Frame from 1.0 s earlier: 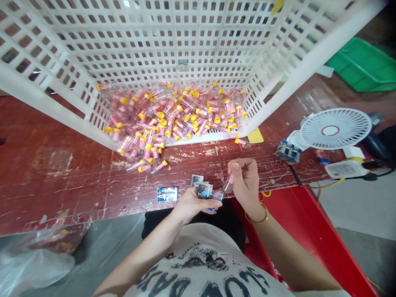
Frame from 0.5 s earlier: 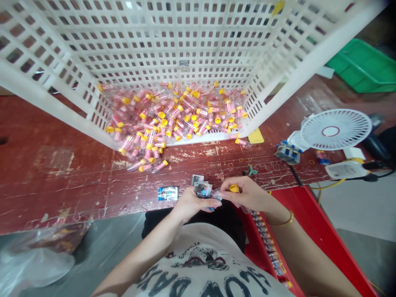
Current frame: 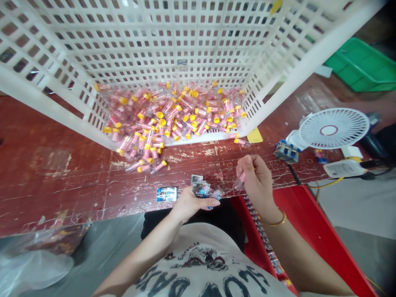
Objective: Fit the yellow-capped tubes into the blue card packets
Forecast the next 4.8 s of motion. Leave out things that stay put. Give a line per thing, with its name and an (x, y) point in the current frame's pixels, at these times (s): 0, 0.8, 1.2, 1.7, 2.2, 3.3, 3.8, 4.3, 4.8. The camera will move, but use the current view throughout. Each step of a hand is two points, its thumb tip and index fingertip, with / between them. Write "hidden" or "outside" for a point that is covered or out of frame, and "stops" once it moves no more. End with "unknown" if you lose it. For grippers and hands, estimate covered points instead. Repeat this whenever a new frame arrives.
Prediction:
yellow-capped tube: (240, 181) (228, 187) (228, 187) (236, 178) (238, 169) (229, 184) (239, 175) (235, 179) (226, 179)
left hand: (220, 203)/(213, 194) (219, 197)/(218, 193) (217, 196)/(216, 193) (219, 197)/(216, 190) (218, 192)/(215, 188) (219, 199)/(216, 193) (217, 197)/(215, 192) (218, 199)/(214, 193) (223, 200)/(218, 196)
right hand: (244, 158)/(242, 170) (218, 190)/(223, 190) (219, 183)/(222, 187) (232, 165)/(234, 168) (232, 172)/(233, 169) (221, 184)/(225, 189) (228, 172)/(231, 178) (232, 178)/(233, 175) (225, 172)/(230, 167)

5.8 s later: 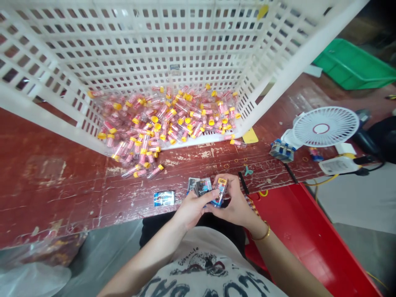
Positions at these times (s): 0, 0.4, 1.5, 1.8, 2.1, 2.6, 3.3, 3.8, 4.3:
stack of blue card packets: (204, 188) (206, 191) (218, 213) (214, 206) (206, 195) (204, 190) (201, 189) (198, 188) (202, 192)
yellow-capped tube: (220, 191) (223, 194) (291, 279) hidden hidden hidden hidden hidden hidden
yellow-capped tube: (237, 143) (237, 143) (237, 143) (237, 143) (237, 143) (243, 160) (226, 174) (228, 171) (219, 178)
left hand: (219, 192)/(217, 188) (222, 193)/(220, 189) (229, 218)/(227, 215) (224, 209)/(222, 210) (213, 195)/(214, 193) (213, 190)/(214, 189) (211, 188)/(212, 187) (215, 193)/(211, 190) (214, 190)/(217, 191)
right hand: (208, 207)/(219, 180) (227, 191)/(228, 185) (292, 264)/(292, 265) (298, 228)/(304, 222) (245, 156)/(243, 150) (241, 162)/(249, 151) (229, 176)/(235, 170) (234, 177)/(242, 170) (222, 177)/(227, 172)

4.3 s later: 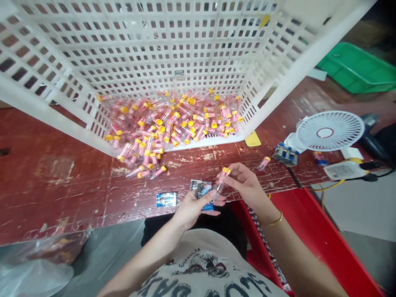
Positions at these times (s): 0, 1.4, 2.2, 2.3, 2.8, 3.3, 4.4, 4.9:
stack of blue card packets: (204, 194) (205, 191) (221, 206) (222, 214) (221, 227) (217, 215) (202, 191) (201, 190)
yellow-capped tube: (221, 181) (221, 190) (293, 221) (294, 236) outside hidden hidden hidden
yellow-capped tube: hidden hidden hidden hidden hidden hidden (231, 153) (219, 173)
left hand: (216, 192)/(219, 193) (219, 192)/(221, 189) (231, 206)/(234, 208) (232, 219)/(233, 226) (231, 227)/(231, 228) (228, 216)/(225, 214) (211, 189)/(211, 189) (215, 193)/(210, 192)
right hand: (224, 179)/(229, 174) (211, 205)/(221, 182) (303, 220)/(303, 220) unknown

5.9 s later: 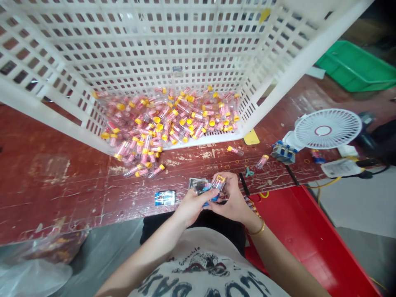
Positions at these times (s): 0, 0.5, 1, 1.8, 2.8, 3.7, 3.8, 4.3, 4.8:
stack of blue card packets: (203, 190) (205, 193) (225, 207) (218, 200) (201, 192) (202, 186) (203, 186) (205, 191) (203, 189)
yellow-capped tube: (217, 186) (220, 189) (330, 287) hidden hidden hidden hidden hidden hidden
yellow-capped tube: (262, 162) (262, 162) (262, 162) (262, 162) (223, 173) (214, 188) (215, 188) (221, 190) (220, 189)
left hand: (219, 191)/(218, 190) (222, 196)/(219, 192) (235, 207)/(234, 203) (230, 203)/(228, 198) (216, 195)/(214, 194) (215, 181)/(220, 183) (215, 180)/(221, 184) (221, 190)/(223, 188) (220, 190)/(220, 188)
right hand: (208, 202)/(219, 180) (212, 206)/(219, 185) (327, 259)/(328, 269) (274, 179)/(276, 173) (225, 177)/(231, 170) (212, 201)/(217, 181) (208, 207)/(218, 180) (212, 204)/(223, 181) (209, 206)/(220, 182)

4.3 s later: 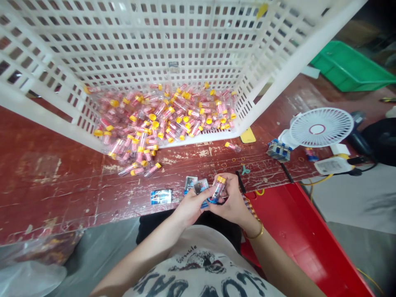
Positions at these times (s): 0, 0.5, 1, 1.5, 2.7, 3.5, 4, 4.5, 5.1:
stack of blue card packets: (201, 189) (200, 188) (199, 187) (200, 187) (208, 195) (215, 197) (226, 209) (215, 202) (200, 193)
yellow-capped tube: (218, 188) (216, 187) (217, 188) (217, 187) (222, 194) (295, 227) outside hidden hidden
left hand: (217, 189)/(219, 186) (216, 188)/(217, 186) (218, 188)/(217, 185) (218, 191)/(217, 186) (220, 190)/(226, 196) (227, 199)/(227, 197) (237, 212)/(234, 206) (228, 205)/(227, 200) (210, 189)/(209, 190)
right hand: (209, 202)/(219, 179) (205, 204)/(217, 180) (204, 202)/(219, 180) (216, 193)/(221, 182) (235, 190)/(237, 192) (300, 224)/(308, 227) (300, 287)/(301, 288) (297, 262)/(297, 259) (228, 146)/(228, 137)

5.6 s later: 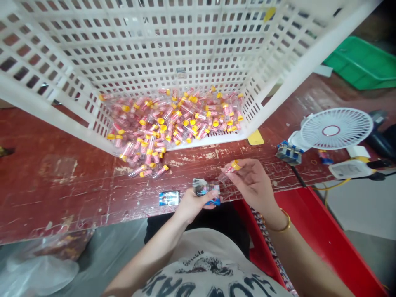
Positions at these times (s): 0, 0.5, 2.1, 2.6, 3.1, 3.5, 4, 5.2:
stack of blue card packets: (207, 194) (207, 194) (213, 199) (212, 223) (213, 219) (200, 199) (193, 191) (181, 203)
yellow-capped tube: (228, 171) (220, 181) (277, 206) hidden hidden hidden hidden hidden
left hand: (218, 192)/(217, 191) (224, 199)/(218, 196) (233, 202)/(234, 199) (236, 233)/(240, 233) (236, 224)/(236, 221) (214, 197)/(212, 196) (200, 193)/(201, 191) (172, 166)/(172, 156)
right hand: (232, 176)/(238, 169) (222, 185)/(223, 177) (288, 207)/(290, 206) unknown

